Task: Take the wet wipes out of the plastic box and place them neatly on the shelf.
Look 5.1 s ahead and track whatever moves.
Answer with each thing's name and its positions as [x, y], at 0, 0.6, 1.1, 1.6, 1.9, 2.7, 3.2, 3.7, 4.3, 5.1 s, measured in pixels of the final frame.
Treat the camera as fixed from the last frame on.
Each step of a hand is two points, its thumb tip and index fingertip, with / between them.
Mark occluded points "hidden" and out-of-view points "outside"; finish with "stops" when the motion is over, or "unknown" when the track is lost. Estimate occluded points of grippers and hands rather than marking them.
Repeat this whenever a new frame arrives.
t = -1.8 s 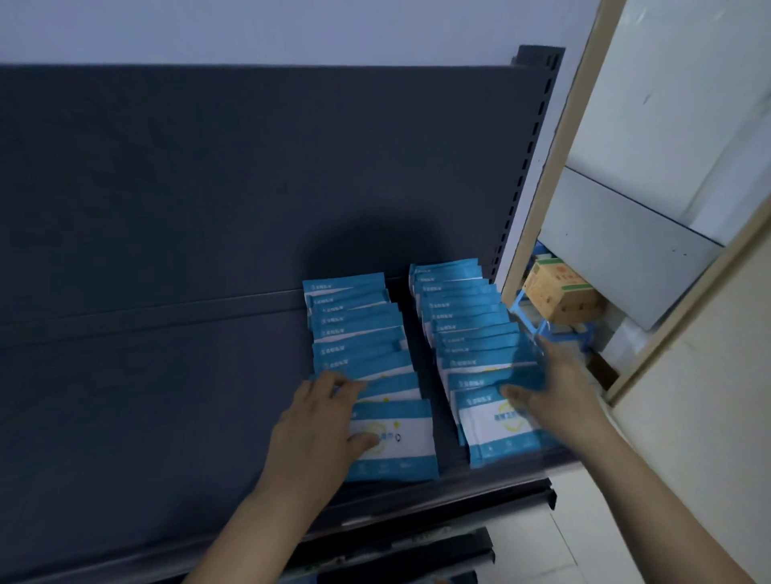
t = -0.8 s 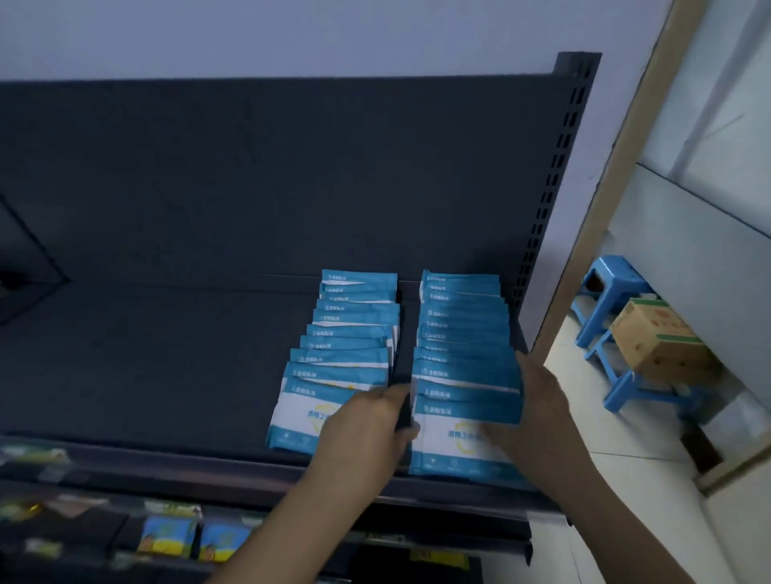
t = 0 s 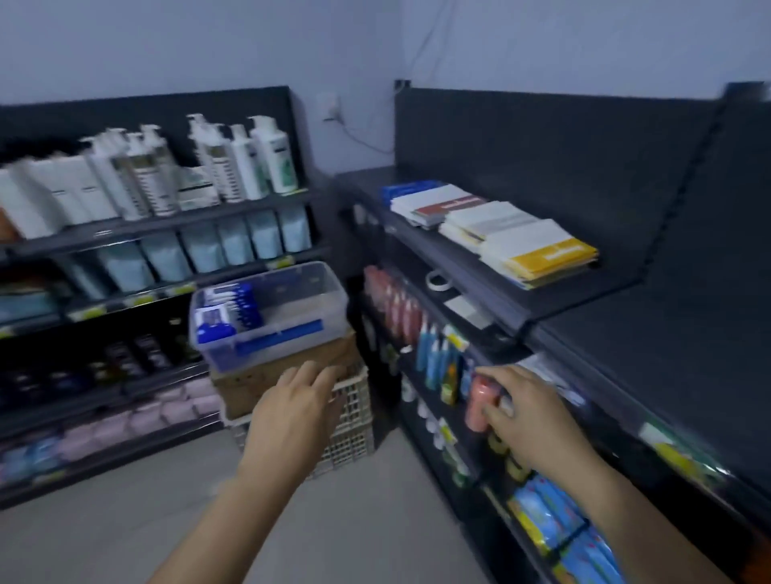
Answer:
bunch of blue-and-white alcohol wipe packs: [214, 323] [214, 323] [214, 323] [214, 323] [216, 321] [221, 319] [221, 296] [186, 306] [177, 319] [183, 319]
left hand: [338, 410]/[336, 387] [217, 322]/[213, 313] [213, 306]/[209, 298] [206, 312]/[197, 299] [208, 324]/[200, 307] [213, 322]/[200, 304] [222, 286]/[217, 283] [187, 299]/[184, 302] [179, 309]/[175, 315] [184, 310]/[179, 315]
right hand: [482, 404]/[474, 371] [296, 287]/[292, 271] [254, 290]/[251, 284] [219, 307]/[227, 307] [210, 315]/[221, 311] [216, 318]/[223, 312] [218, 297]/[215, 295] [230, 297]/[234, 306] [221, 327]/[227, 327] [213, 338]/[226, 338]

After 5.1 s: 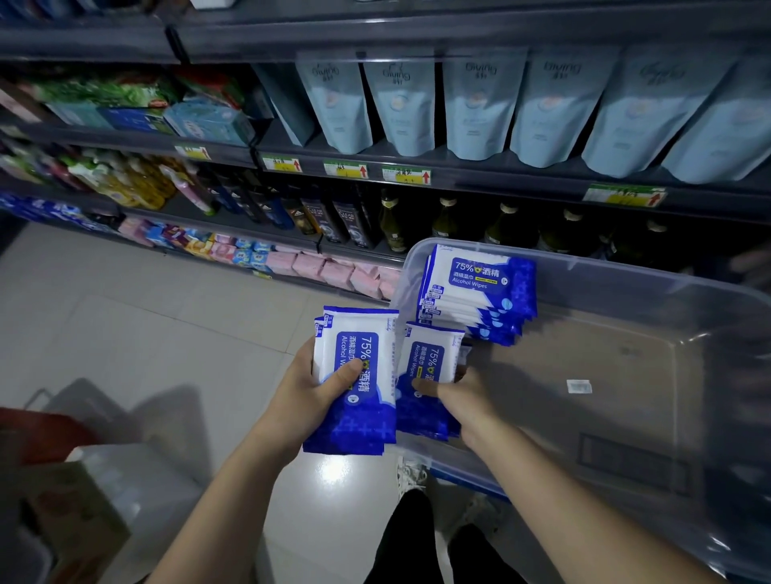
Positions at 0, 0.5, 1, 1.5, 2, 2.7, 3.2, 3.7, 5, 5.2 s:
bunch of blue-and-white alcohol wipe packs: [354, 379] [347, 381] [367, 338] outside hidden hidden hidden hidden hidden hidden
bunch of blue-and-white alcohol wipe packs: [429, 379] [421, 379] [488, 415] hidden hidden hidden hidden hidden hidden hidden
left hand: [363, 359]/[354, 348] [354, 362]/[345, 348] [377, 319]/[377, 301] outside unknown
right hand: [405, 382]/[429, 370] [399, 378]/[440, 363] [472, 414]/[494, 395] outside unknown

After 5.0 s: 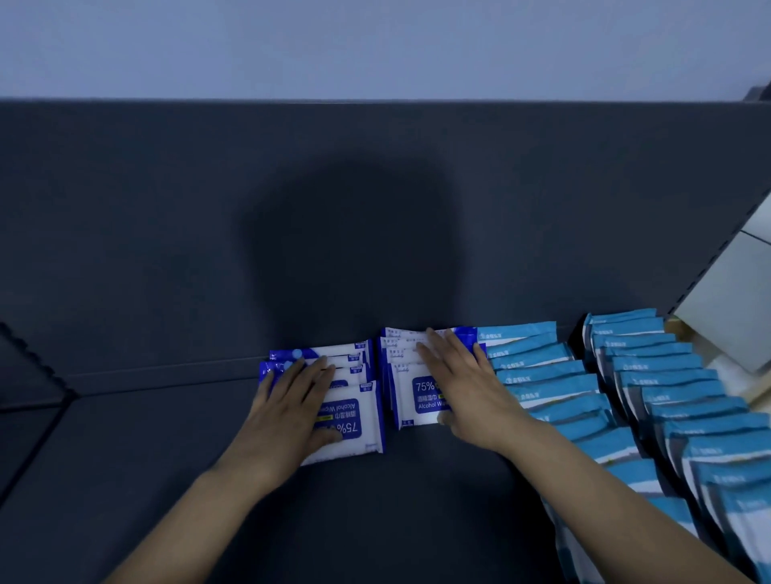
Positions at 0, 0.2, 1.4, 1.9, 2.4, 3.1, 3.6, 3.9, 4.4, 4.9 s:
bunch of blue-and-white alcohol wipe packs: [328, 403] [324, 403] [315, 402] [312, 391] [310, 383] [307, 371] [397, 390] [360, 384] [328, 397] [317, 390]
bunch of blue-and-white alcohol wipe packs: [428, 376] [428, 377] [425, 382] [423, 384] [454, 390] stops
left hand: [340, 430]/[326, 359] [334, 425]/[323, 358] [331, 431]/[278, 345] [327, 418]/[267, 332] [315, 407]/[288, 358] [307, 391]/[295, 293] [381, 441]/[377, 367] [351, 421]/[350, 355] [319, 418]/[336, 338] [311, 415]/[293, 358]
right hand: [443, 402]/[421, 333] [443, 407]/[420, 336] [426, 416]/[417, 349] [417, 417]/[410, 349] [332, 411]/[348, 326] [300, 405]/[325, 357] [376, 400]/[374, 374] [342, 396]/[340, 372] [355, 407]/[347, 335] [346, 409]/[351, 330]

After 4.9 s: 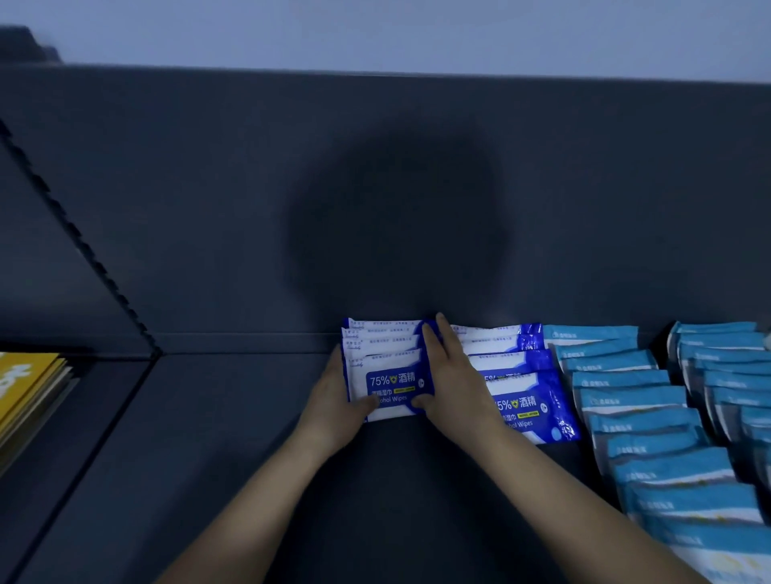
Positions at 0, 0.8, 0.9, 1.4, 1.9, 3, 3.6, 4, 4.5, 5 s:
bunch of blue-and-white alcohol wipe packs: [518, 383] [507, 393] [504, 392] [501, 381] [508, 382] hidden hidden hidden hidden hidden
left hand: [379, 394]/[364, 337] [390, 441]/[402, 397] [387, 437]/[402, 395] [372, 439]/[405, 400] [366, 462]/[385, 429] unknown
right hand: [413, 392]/[423, 315] [516, 453]/[477, 387] [531, 450]/[483, 390] [519, 459]/[490, 397] [483, 429]/[461, 379] unknown

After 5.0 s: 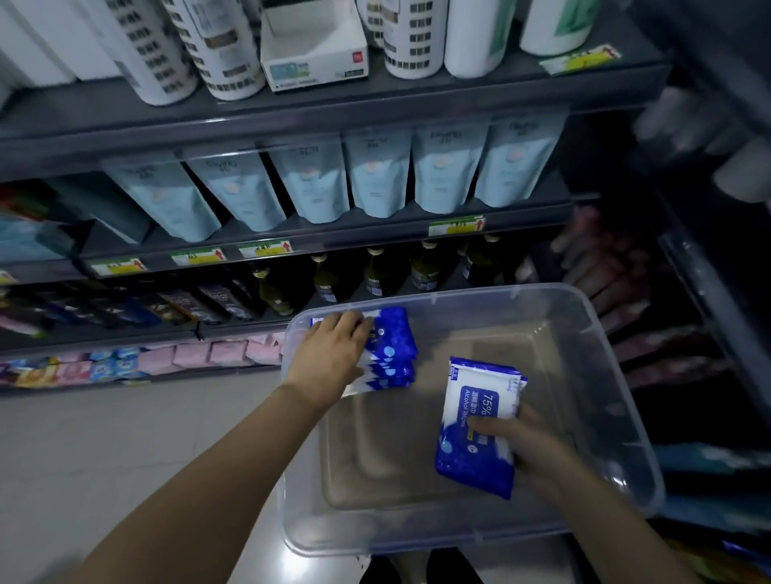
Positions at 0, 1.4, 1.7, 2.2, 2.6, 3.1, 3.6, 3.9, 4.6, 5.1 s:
bunch of blue-and-white alcohol wipe packs: [479, 425] outside outside hidden hidden hidden hidden hidden hidden hidden
bunch of blue-and-white alcohol wipe packs: [367, 341] [518, 495] outside hidden hidden hidden hidden hidden hidden hidden
left hand: [365, 365]/[369, 307] [525, 507]/[528, 464] outside unknown
right hand: [464, 430]/[468, 406] outside/[615, 558] outside unknown

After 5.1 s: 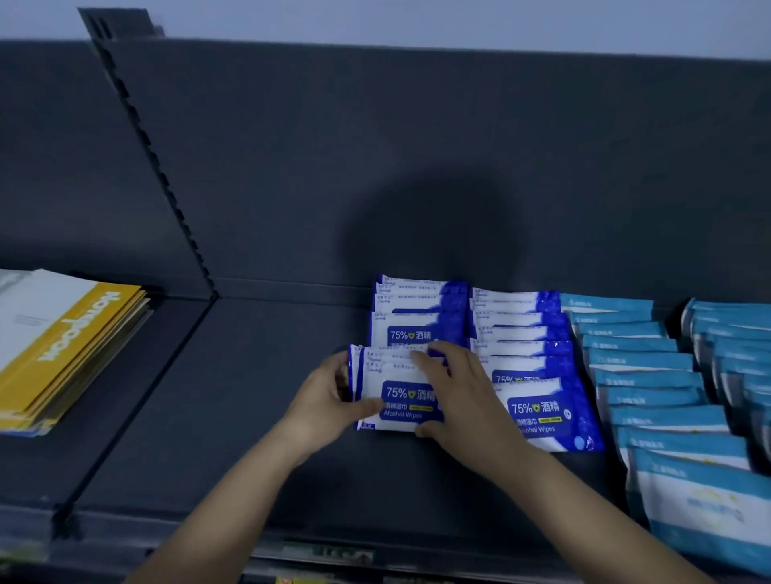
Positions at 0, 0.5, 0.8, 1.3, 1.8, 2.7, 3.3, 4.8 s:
bunch of blue-and-white alcohol wipe packs: [404, 388] [405, 373] [405, 398] [408, 401] [405, 408] hidden hidden hidden
left hand: [381, 405]/[372, 359] [382, 387]/[366, 314] [395, 430]/[390, 354] [379, 423]/[381, 357] [366, 452]/[366, 399] unknown
right hand: [411, 424]/[411, 343] [406, 400]/[418, 321] [407, 447]/[415, 351] [422, 447]/[422, 374] [422, 443]/[412, 385] unknown

